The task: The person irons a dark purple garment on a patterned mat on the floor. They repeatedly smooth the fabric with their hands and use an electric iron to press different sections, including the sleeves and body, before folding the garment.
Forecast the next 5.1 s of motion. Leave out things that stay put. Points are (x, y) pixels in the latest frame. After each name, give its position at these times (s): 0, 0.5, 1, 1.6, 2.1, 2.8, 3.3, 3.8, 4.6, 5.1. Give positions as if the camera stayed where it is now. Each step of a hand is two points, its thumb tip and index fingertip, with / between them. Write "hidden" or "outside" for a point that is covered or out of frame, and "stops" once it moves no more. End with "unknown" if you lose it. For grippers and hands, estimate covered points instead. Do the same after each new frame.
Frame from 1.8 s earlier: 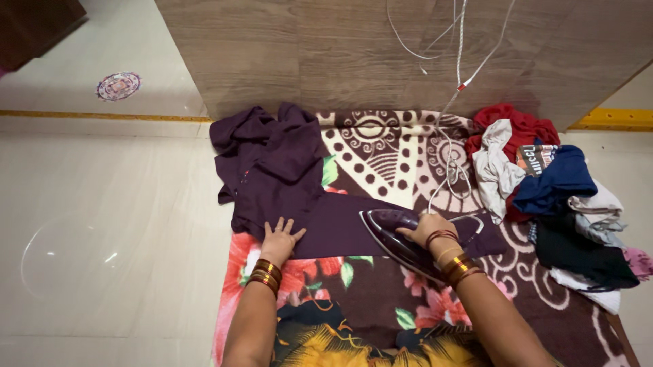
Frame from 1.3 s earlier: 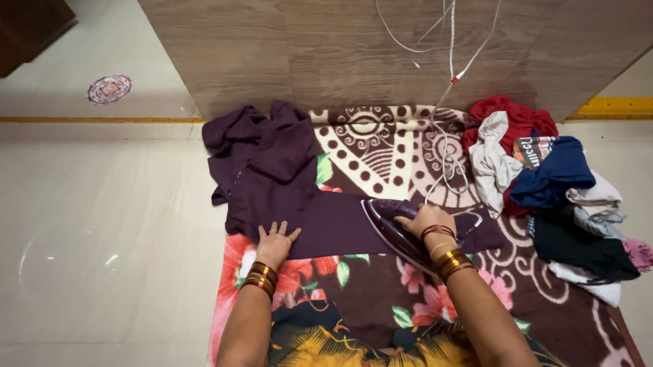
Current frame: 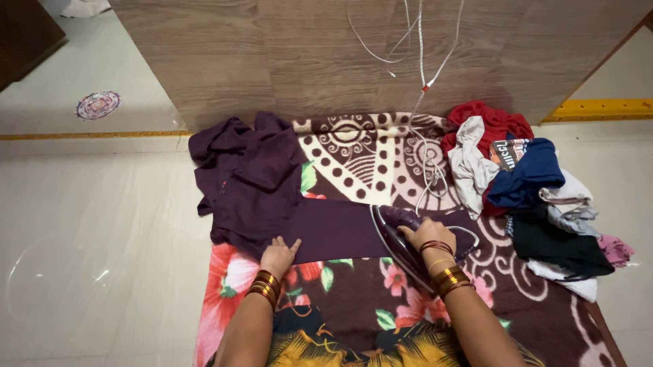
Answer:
purple electric iron: (410, 243) (409, 235) (401, 228) (422, 246) (426, 232) (434, 226) (452, 253) (453, 252) (452, 220) (470, 240)
left hand: (286, 249)/(299, 237) (286, 248)/(298, 236) (285, 251)/(295, 238) (284, 252)/(298, 236) (286, 259)/(296, 238) (285, 260)/(296, 237) (285, 255)/(299, 236) (284, 254)/(299, 235) (279, 255)/(296, 238) (291, 262)/(297, 237)
right hand: (398, 228)/(423, 230) (399, 216)/(422, 222) (397, 205)/(421, 210) (414, 226)/(440, 232) (419, 211)/(444, 216) (428, 207)/(451, 213) (445, 235)/(470, 238) (449, 233)/(474, 238) (447, 201)/(471, 208) (465, 224)/(491, 226)

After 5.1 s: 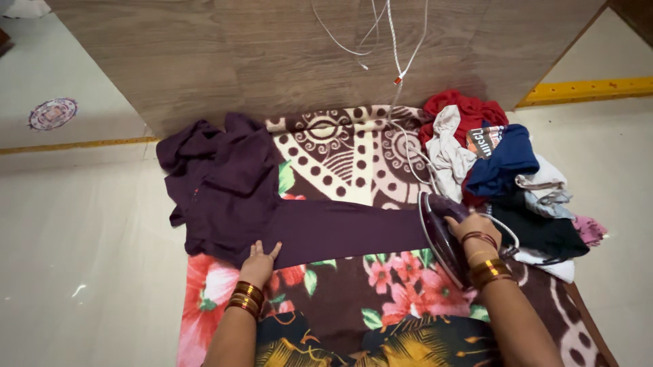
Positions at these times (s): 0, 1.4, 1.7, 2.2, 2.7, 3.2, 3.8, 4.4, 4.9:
purple electric iron: (451, 234) (460, 221) (460, 222) (472, 249) (472, 247) (460, 224) (440, 230) (444, 257) (431, 246)
left hand: (273, 269)/(278, 243) (261, 262)/(280, 242) (261, 262)/(279, 242) (268, 263)/(281, 243) (274, 264)/(281, 243) (272, 266)/(279, 244) (266, 261)/(279, 242) (270, 266)/(263, 238) (262, 257)/(263, 237)
right hand: (445, 219)/(470, 219) (456, 201)/(483, 205) (456, 203)/(483, 208) (467, 232)/(494, 236) (466, 230)/(493, 238) (454, 205)/(482, 205) (436, 206)/(461, 215) (437, 249)/(461, 237) (420, 231)/(447, 230)

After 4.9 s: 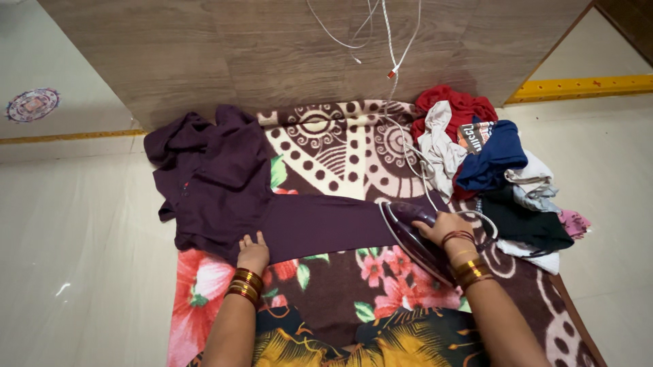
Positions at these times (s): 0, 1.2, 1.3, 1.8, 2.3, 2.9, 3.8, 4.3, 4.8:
purple electric iron: (423, 239) (387, 236) (388, 237) (383, 235) (361, 220) (334, 216) (332, 241) (307, 225) (298, 228)
left hand: (256, 251)/(256, 231) (255, 246)/(255, 227) (260, 262)/(254, 231) (261, 263)/(254, 228) (260, 265)/(255, 228) (260, 266)/(254, 228) (238, 236)/(240, 231) (235, 239)/(241, 230) (233, 244)/(237, 232)
right hand: (413, 224)/(439, 223) (377, 220)/(401, 217) (378, 226)/(401, 219) (372, 225)/(395, 217) (347, 212)/(370, 204) (321, 198)/(346, 201) (322, 234)/(345, 222) (292, 212)/(318, 206) (287, 201)/(310, 204)

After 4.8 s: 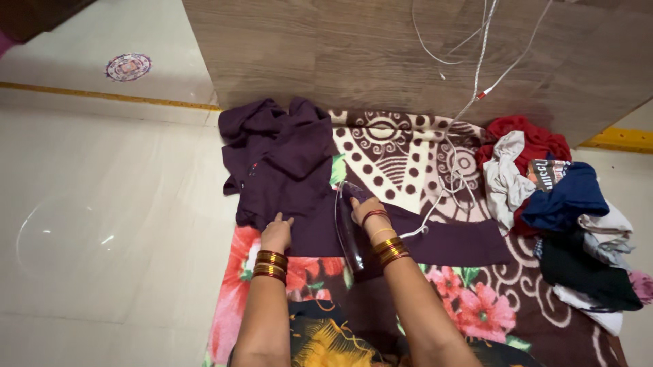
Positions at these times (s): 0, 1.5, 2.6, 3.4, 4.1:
purple electric iron: (357, 226) (330, 242) (333, 225) (368, 242) (381, 230)
left hand: (287, 229)/(292, 218) (286, 233)/(280, 222) (283, 238)/(286, 236) (284, 242)/(274, 222) (281, 241)/(281, 234)
right hand: (352, 198)/(372, 205) (332, 203)/(331, 220) (334, 190)/(335, 209) (363, 224)/(376, 223) (378, 209)/(395, 210)

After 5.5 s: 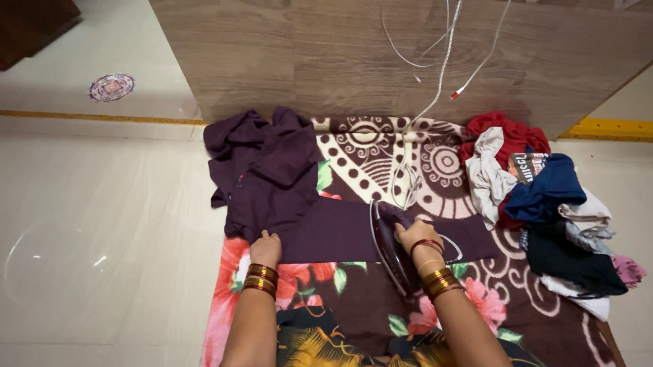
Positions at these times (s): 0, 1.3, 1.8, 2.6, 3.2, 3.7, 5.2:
purple electric iron: (400, 247) (430, 254) (435, 239) (453, 252) (461, 260) (464, 245) (474, 246)
right hand: (396, 224)/(415, 225) (427, 234)/(445, 237) (432, 220)/(451, 227) (448, 233)/(469, 237) (459, 240)/(481, 242) (461, 224)/(482, 231) (468, 227)/(490, 228)

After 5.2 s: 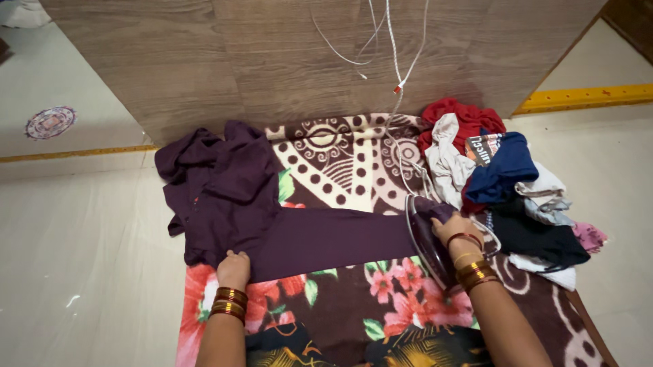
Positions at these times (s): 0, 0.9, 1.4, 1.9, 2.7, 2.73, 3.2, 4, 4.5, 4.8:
purple electric iron: (437, 239) (469, 254) (472, 233) (503, 230) (546, 287) (545, 287) (534, 285) stops
dark purple garment: (246, 215) (246, 215) (246, 215) (246, 215) (246, 215) (246, 215) (246, 214) (242, 211) (282, 212) (296, 221)
left hand: (240, 260)/(239, 257) (241, 259)/(240, 257) (243, 257)/(240, 257) (241, 259)/(239, 257) (242, 256)/(239, 256) (242, 256)/(239, 256) (242, 264)/(239, 260) (222, 234)/(214, 234) (337, 254)/(333, 246) (317, 248)/(307, 223)
right hand: (432, 220)/(454, 217) (469, 235)/(491, 235) (467, 215)/(485, 215) (519, 239)/(534, 237) (537, 297)/(549, 303) (536, 295)/(549, 301) (513, 309)/(531, 313) (349, 282)/(349, 274) (337, 258)/(348, 231) (371, 231)/(366, 224)

